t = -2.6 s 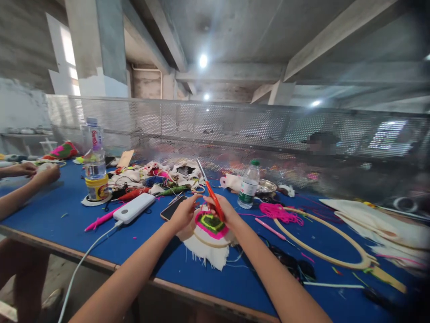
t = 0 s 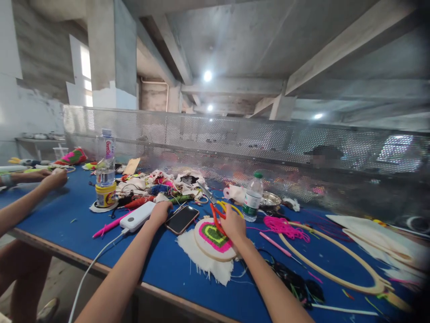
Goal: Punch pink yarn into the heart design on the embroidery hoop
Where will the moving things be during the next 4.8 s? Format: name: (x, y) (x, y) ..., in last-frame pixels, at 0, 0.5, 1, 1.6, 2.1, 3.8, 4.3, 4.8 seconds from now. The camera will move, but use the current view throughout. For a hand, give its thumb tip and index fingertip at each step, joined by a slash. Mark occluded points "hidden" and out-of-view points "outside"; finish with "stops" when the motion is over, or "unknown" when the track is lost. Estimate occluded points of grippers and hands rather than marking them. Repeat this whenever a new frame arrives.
orange and yellow scissors: (215, 207) (214, 209) (205, 208) (218, 205) (218, 206) (156, 196) (164, 197) (164, 197)
left hand: (164, 210)/(173, 208) (174, 213)/(181, 210) (188, 222)/(201, 215) (200, 222)/(201, 220) (204, 223)/(203, 222) unknown
right hand: (224, 215)/(225, 208) (218, 214)/(221, 208) (200, 215)/(204, 212) (206, 208)/(206, 214) (207, 206)/(206, 214) (162, 200)/(162, 195) (226, 202)/(225, 215) (240, 206)/(246, 214)

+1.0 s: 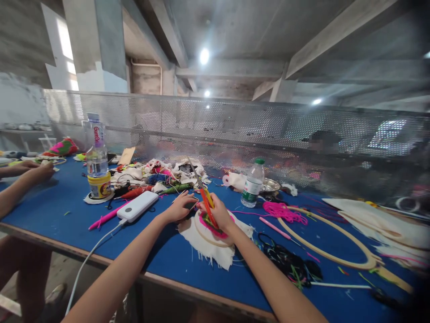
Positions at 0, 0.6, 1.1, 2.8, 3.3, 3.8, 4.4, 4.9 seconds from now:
orange and yellow scissors: (205, 197) (218, 193) (219, 194) (154, 186) (162, 187) stops
left hand: (188, 212)/(200, 204) (201, 211)/(200, 209) (205, 212)/(203, 211) unknown
right hand: (200, 204)/(204, 201) (206, 197)/(206, 203) (207, 195)/(206, 203) (160, 191)/(160, 185) (226, 190)/(226, 203) (241, 193)/(247, 201) (240, 199)/(240, 203) (236, 203)/(235, 205)

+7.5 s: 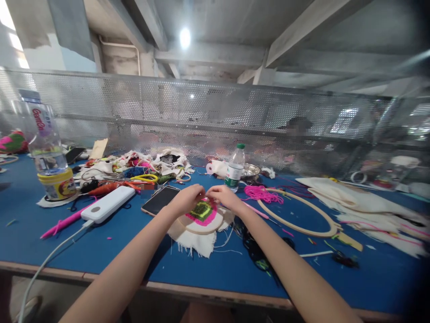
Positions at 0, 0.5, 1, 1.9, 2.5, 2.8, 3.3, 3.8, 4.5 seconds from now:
pink yarn: (261, 194) (206, 187) (206, 185) (202, 187) (203, 186) (204, 185) (199, 190) (206, 183) (200, 189)
left hand: (202, 196)/(203, 199) (203, 187)/(204, 189) (204, 187)/(204, 190) (193, 191)/(199, 190) (197, 185)/(198, 189) (195, 187)/(199, 190) stops
right hand: (206, 195)/(207, 199) (209, 189)/(208, 189) (209, 185)/(210, 186) (205, 191)/(202, 192) (210, 188)/(208, 190) (210, 188)/(207, 189) (202, 196)/(202, 199) (210, 187)/(209, 188) (202, 194)/(200, 195)

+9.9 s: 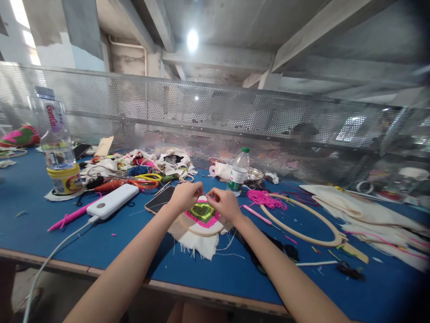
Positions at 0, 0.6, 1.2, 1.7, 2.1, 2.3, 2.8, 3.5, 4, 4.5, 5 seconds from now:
pink yarn: (205, 192) (207, 192) (207, 191) (207, 192) (205, 194) (207, 192) (207, 194) (209, 192) (207, 188) (197, 170) (193, 184)
left hand: (198, 194)/(201, 194) (201, 192)/(203, 192) (201, 192)/(202, 193) (203, 196)/(202, 196) (202, 196)/(203, 195) (201, 197)/(203, 197) (201, 197)/(203, 196) (203, 195)/(205, 197) (211, 189)/(208, 192) (178, 158)/(177, 160) (177, 155)/(182, 153)
right hand: (207, 197)/(207, 200) (209, 195)/(209, 198) (210, 193)/(209, 195) (211, 194)/(209, 196) (206, 199)/(206, 201) (209, 195)/(209, 196) (209, 196)/(208, 197) (211, 195)/(211, 196) (210, 188)/(210, 191) (213, 184)/(212, 187) (200, 196)/(203, 201)

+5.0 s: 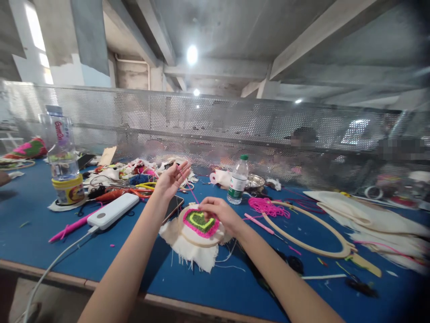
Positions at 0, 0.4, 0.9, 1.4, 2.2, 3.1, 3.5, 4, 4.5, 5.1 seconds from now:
light pink punch needle: (259, 223) (259, 223) (259, 223) (259, 223) (259, 223) (241, 149) (231, 157) (168, 178) (173, 183) (174, 183)
pink yarn: (192, 192) (184, 198) (184, 198) (188, 195) (225, 203) (244, 195) (240, 203) (229, 187) (222, 187) (222, 189)
left hand: (176, 164)/(182, 161) (171, 174)/(176, 169) (171, 172)/(175, 170) (171, 171)/(173, 173) (177, 173)/(177, 174) (258, 232)/(270, 227) (260, 234)/(268, 235) (164, 172)/(171, 173) (167, 177)/(175, 179) (168, 178)/(175, 178)
right hand: (198, 205)/(202, 209) (191, 219)/(187, 217) (194, 216)/(190, 220) (199, 215)/(195, 219) (223, 191)/(221, 195) (247, 177)/(242, 179) (241, 182)/(236, 184) (232, 189)/(229, 194) (232, 192)/(229, 196) (231, 193)/(229, 197)

